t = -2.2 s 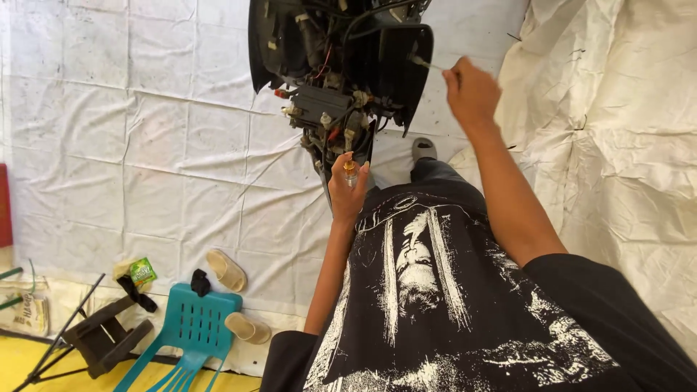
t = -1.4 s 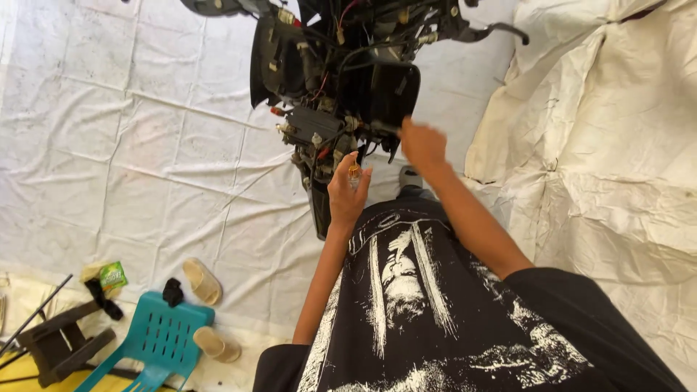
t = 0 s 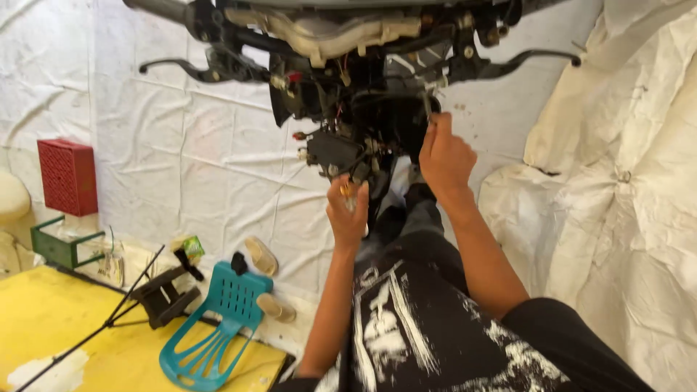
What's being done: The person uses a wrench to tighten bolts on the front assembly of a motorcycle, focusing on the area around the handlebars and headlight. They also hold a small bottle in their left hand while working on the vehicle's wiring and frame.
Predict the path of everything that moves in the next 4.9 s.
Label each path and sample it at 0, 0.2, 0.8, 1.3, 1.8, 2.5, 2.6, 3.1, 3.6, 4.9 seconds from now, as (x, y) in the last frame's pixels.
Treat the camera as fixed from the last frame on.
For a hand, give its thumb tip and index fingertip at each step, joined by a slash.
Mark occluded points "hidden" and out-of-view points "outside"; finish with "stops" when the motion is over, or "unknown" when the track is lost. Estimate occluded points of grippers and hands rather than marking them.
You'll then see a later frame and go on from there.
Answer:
small clear spray bottle with gold top: (350, 196) (351, 185) (293, 204) (282, 210) (305, 213) (334, 215) (335, 215) (326, 216) (336, 208) (335, 174)
toothbrush-like thin tool: (428, 109) (383, 111) (401, 108) (384, 121) (428, 111) (423, 112) (376, 113) (411, 112) (433, 132) (422, 137)
left hand: (366, 188)/(347, 179) (372, 176)/(350, 165) (313, 204)/(296, 188) (300, 211)/(286, 194) (325, 209)/(309, 196) (354, 213)/(341, 200) (355, 213)/(341, 199) (347, 212)/(334, 199) (358, 206)/(346, 191) (354, 179)/(350, 161)
right hand: (433, 127)/(433, 124) (392, 131)/(393, 127) (399, 131)/(406, 128) (389, 143)/(393, 139) (421, 138)/(437, 123) (416, 138)/(423, 129) (380, 140)/(386, 127) (409, 138)/(422, 123) (424, 147)/(426, 148) (412, 148)/(406, 150)

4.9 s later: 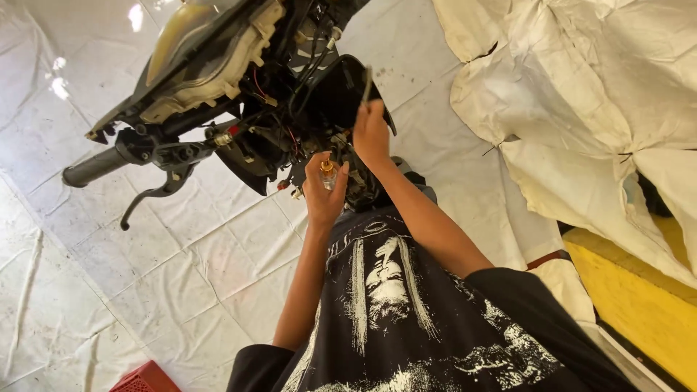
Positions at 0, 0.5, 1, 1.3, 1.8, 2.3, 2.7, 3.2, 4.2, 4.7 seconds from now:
small clear spray bottle with gold top: (328, 174) (332, 176) (330, 180) (336, 184) (340, 203) (339, 219) (318, 221) (262, 191) (253, 190) (246, 182)
toothbrush-like thin tool: (366, 93) (373, 107) (384, 131) (379, 150) (383, 117) (378, 116) (379, 113) (397, 137) (408, 236) (388, 235)
left hand: (345, 165)/(328, 154) (350, 165)/(332, 153) (345, 171)/(326, 159) (354, 174)/(333, 164) (353, 191)/(333, 186) (352, 204)/(331, 202) (331, 205)/(305, 203) (275, 186)/(253, 177) (260, 185)/(246, 170) (253, 182)/(243, 168)
right hand: (366, 107)/(364, 114) (368, 124)/(362, 130) (378, 141)/(368, 147) (384, 152)/(381, 153) (379, 129)/(371, 140) (372, 131)/(369, 143) (381, 126)/(374, 142) (396, 147)/(394, 157) (408, 249)/(398, 254) (388, 247)/(379, 251)

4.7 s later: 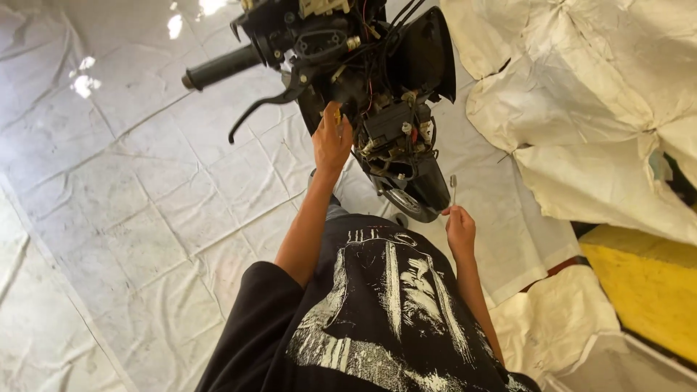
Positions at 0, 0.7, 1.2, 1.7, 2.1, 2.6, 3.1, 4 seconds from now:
small clear spray bottle with gold top: (339, 117) (323, 111) (295, 137) (298, 139) (290, 136) (284, 134) (283, 135) (288, 128)
toothbrush-like thin tool: (453, 195) (357, 115) (344, 84) (340, 78) (338, 81) (337, 77) (339, 73) (327, 92)
left hand: (345, 117)/(340, 99) (335, 113)/(331, 96) (314, 146)/(310, 123) (315, 145)/(306, 120) (304, 138)/(295, 114) (298, 138)/(289, 115) (297, 140)/(288, 115) (304, 135)/(296, 112)
right hand: (454, 207)/(443, 214) (361, 135)/(360, 121) (337, 105)/(339, 92) (332, 99)/(335, 88) (330, 102)/(333, 90) (330, 101)/(335, 84) (332, 91)/(337, 74) (319, 116)/(320, 110)

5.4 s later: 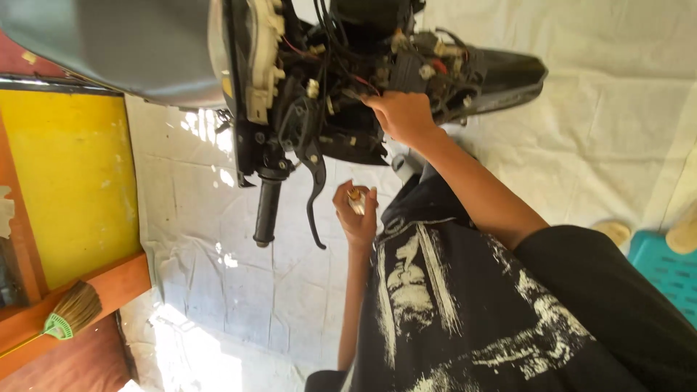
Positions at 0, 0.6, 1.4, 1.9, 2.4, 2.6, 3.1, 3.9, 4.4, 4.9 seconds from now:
small clear spray bottle with gold top: (356, 200) (373, 190) (375, 189) (379, 194) (377, 202) (378, 199) (376, 197) (376, 194) stops
toothbrush-like thin tool: (358, 97) (352, 92) (366, 99) (354, 92) (363, 92) (352, 94) (363, 87) (345, 91) (339, 95) (345, 98)
left hand: (374, 190)/(352, 184) (389, 175)/(361, 173) (389, 175)/(364, 173) (395, 180)/(368, 177) (393, 186)/(365, 185) (393, 184)/(367, 183) (392, 185)/(365, 180) (391, 183)/(364, 178) (383, 186)/(351, 186) (385, 181)/(356, 179)
right hand: (379, 102)/(369, 107) (378, 94)/(368, 96) (391, 104)/(373, 100) (377, 98)/(358, 92) (390, 96)/(372, 89) (376, 97)/(356, 91) (384, 92)/(370, 84) (358, 102)/(354, 93) (353, 109)/(346, 102) (362, 107)/(361, 113)

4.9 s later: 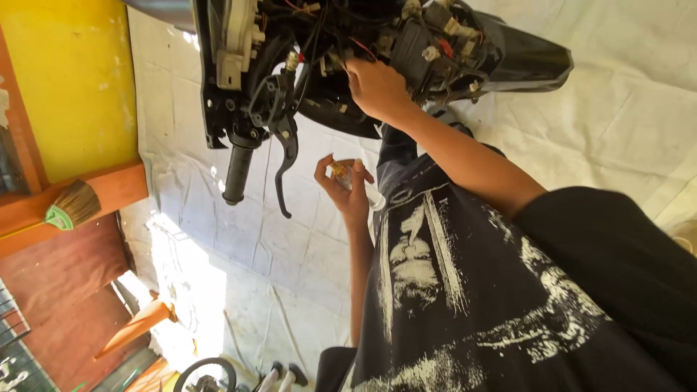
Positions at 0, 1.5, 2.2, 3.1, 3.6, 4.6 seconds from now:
small clear spray bottle with gold top: (343, 174) (343, 175) (345, 179) (343, 188) (331, 195) (337, 195)
toothbrush-like thin tool: (342, 62) (351, 67) (360, 68) (370, 66) (356, 49) (378, 76)
left hand: (360, 164)/(332, 155) (361, 162)/(337, 157) (361, 170)/(337, 161) (357, 176)/(335, 170) (345, 181)/(322, 178) (350, 182)/(328, 178)
right hand: (358, 77)/(356, 83) (378, 70)/(357, 68) (373, 53)/(369, 56) (385, 55)/(389, 55) (368, 45)/(369, 42) (396, 80)/(405, 78)

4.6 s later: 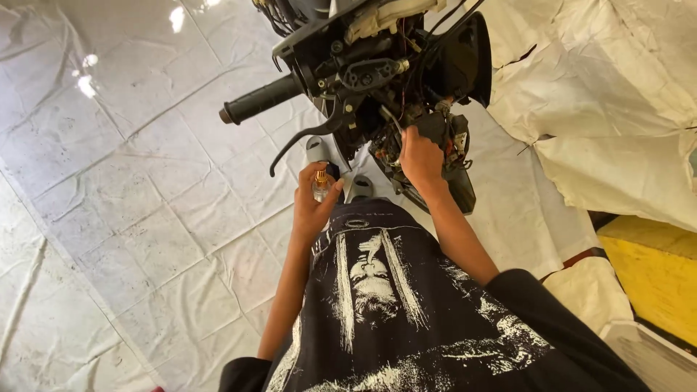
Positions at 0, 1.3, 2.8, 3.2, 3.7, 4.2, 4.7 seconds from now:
small clear spray bottle with gold top: (321, 185) hidden (352, 154) (349, 159) (348, 159) (345, 159) (342, 161)
toothbrush-like thin tool: (394, 121) (391, 110) (385, 111) (384, 108) (390, 109) (393, 91) (387, 100)
left hand: (341, 181)/(325, 165) (388, 112)/(386, 93) (369, 152)/(359, 135) (364, 158)/(355, 142) (364, 158)/(354, 143) (361, 161)/(351, 141) (358, 158)/(348, 143)
right hand: (406, 134)/(410, 138) (397, 128)/(401, 123) (379, 128)/(388, 129) (379, 124)/(386, 125) (378, 121)/(378, 128) (400, 97)/(406, 99) (392, 112)/(393, 116)

